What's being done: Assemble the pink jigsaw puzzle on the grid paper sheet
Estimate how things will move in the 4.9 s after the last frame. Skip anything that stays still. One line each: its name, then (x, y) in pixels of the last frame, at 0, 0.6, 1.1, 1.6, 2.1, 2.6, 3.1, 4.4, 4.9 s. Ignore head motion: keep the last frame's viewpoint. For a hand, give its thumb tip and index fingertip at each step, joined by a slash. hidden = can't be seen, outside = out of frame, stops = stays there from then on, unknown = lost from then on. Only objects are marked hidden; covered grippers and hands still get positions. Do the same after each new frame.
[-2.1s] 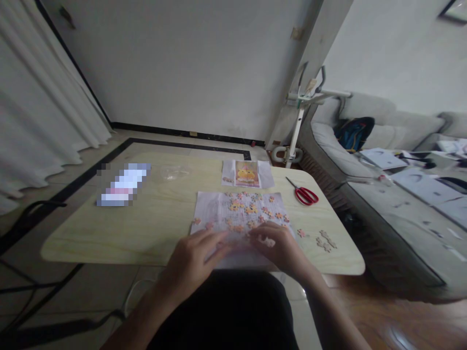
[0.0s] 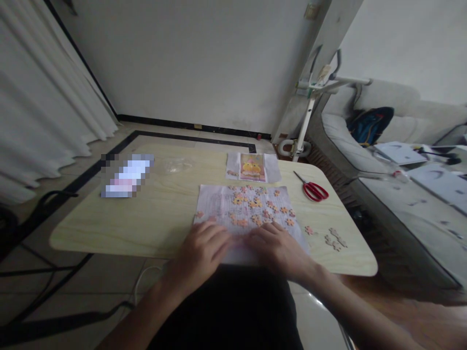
left hand: (228, 242)/(234, 240) (222, 246)/(227, 246) (246, 273)/(247, 259) (249, 278)/(247, 247) (242, 279)/(244, 249) (240, 279)/(243, 247) (239, 282)/(243, 247) (242, 279)/(244, 248) (241, 274)/(240, 248)
right hand: (255, 248)/(246, 246) (262, 239)/(254, 235) (259, 234)/(253, 238) (261, 231)/(254, 230) (260, 235)/(253, 235) (260, 235)/(254, 236) (260, 235)/(254, 237) (251, 235)/(250, 241) (250, 237)/(248, 242)

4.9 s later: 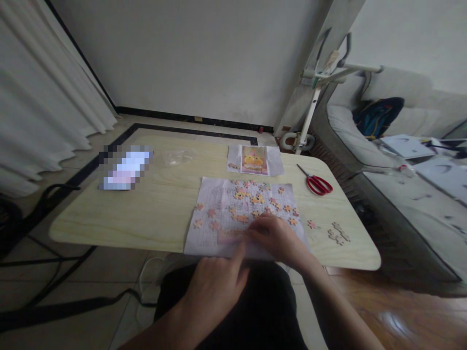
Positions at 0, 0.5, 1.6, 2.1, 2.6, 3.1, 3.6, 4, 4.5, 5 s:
left hand: (242, 267)/(242, 241) (242, 269)/(243, 241) (226, 260)/(228, 243) (223, 259)/(228, 245) (223, 260)/(229, 241) (223, 259)/(230, 241) (222, 254)/(232, 241) (219, 251)/(228, 240) (223, 245)/(230, 237) (230, 229)/(237, 227)
right hand: (251, 231)/(250, 236) (252, 229)/(251, 234) (236, 228)/(234, 232) (232, 231)/(230, 235) (234, 231)/(231, 233) (233, 232)/(229, 235) (272, 227)/(272, 230) (254, 229)/(253, 234) (255, 231)/(252, 236) (239, 231)/(237, 232)

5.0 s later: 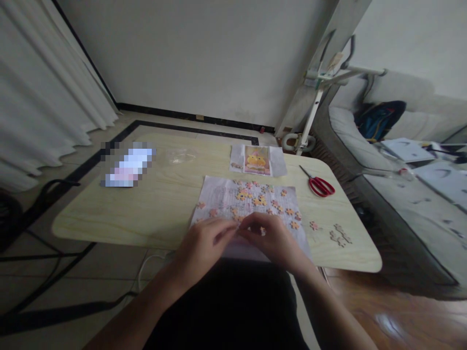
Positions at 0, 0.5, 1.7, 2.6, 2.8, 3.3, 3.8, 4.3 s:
left hand: (233, 229)/(240, 227) (229, 226)/(232, 230) (229, 232)/(230, 235) (228, 235)/(231, 238) (229, 233)/(229, 238) (229, 230)/(229, 235) (223, 234)/(227, 228) (221, 241)/(223, 231)
right hand: (243, 231)/(240, 231) (246, 241)/(240, 237) (244, 239)/(239, 236) (245, 239)/(241, 238) (245, 239)/(240, 238) (244, 239)/(239, 237) (245, 239)/(240, 237) (242, 233)/(237, 228)

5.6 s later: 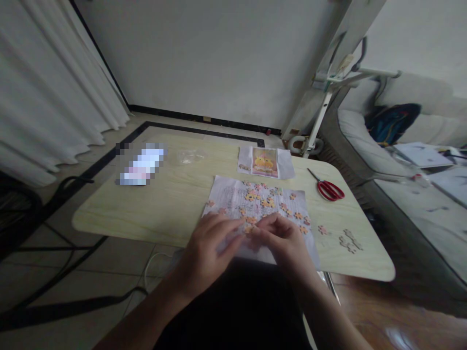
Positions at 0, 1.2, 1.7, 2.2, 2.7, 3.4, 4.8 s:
left hand: (238, 234)/(244, 226) (228, 231)/(234, 229) (229, 240)/(234, 237) (230, 239)/(233, 238) (231, 239)/(234, 238) (240, 240)/(244, 242) (243, 241)/(245, 239)
right hand: (252, 229)/(258, 232) (256, 230)/(252, 228) (243, 237)/(239, 239) (241, 237)/(235, 242) (252, 232)/(246, 230) (254, 241)/(247, 240) (255, 240)/(248, 237)

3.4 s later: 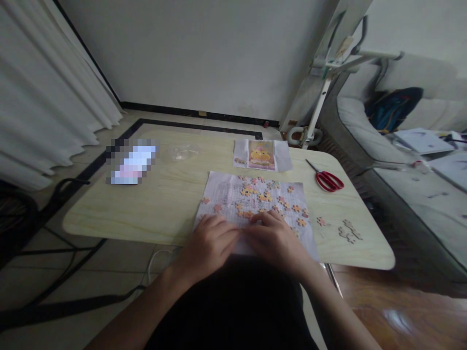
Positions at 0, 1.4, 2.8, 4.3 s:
left hand: (237, 236)/(241, 238) (240, 236)/(242, 234) (225, 244)/(235, 237) (230, 245)/(242, 238)
right hand: (251, 236)/(244, 235) (252, 235)/(245, 232) (263, 235)/(257, 234) (242, 227)/(239, 227)

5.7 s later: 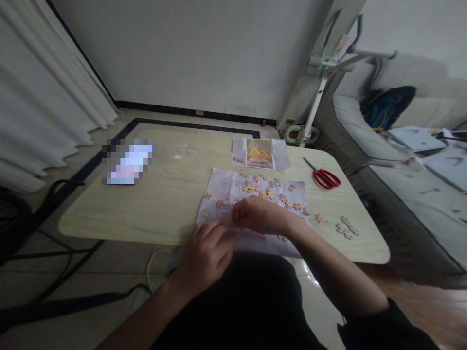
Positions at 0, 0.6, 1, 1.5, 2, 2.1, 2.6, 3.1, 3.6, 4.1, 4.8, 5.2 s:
joined strip of pink puzzle pieces: (246, 233) (247, 233) (247, 234) (247, 235) (246, 234) (248, 234) (259, 237) (255, 241) (255, 235) (252, 233) (249, 233) (248, 231)
left hand: (230, 245)/(242, 237) (228, 244)/(240, 236) (229, 245)/(241, 237) (229, 243)/(239, 238) (227, 243)/(240, 237) (227, 244)/(241, 236) (254, 239)/(258, 232) (249, 246)/(255, 250) (240, 252)/(249, 248) (247, 255)/(254, 249) (253, 261)/(262, 252) (254, 260)/(263, 252)
right hand: (241, 220)/(237, 226) (238, 221)/(237, 225) (238, 223)/(238, 226) (237, 226)/(236, 229) (258, 223)/(259, 220) (264, 224)/(265, 222) (266, 236)/(275, 238) (260, 256)/(253, 248) (268, 229)/(262, 225) (260, 229)/(255, 227) (261, 228)/(254, 230) (258, 227)/(254, 232)

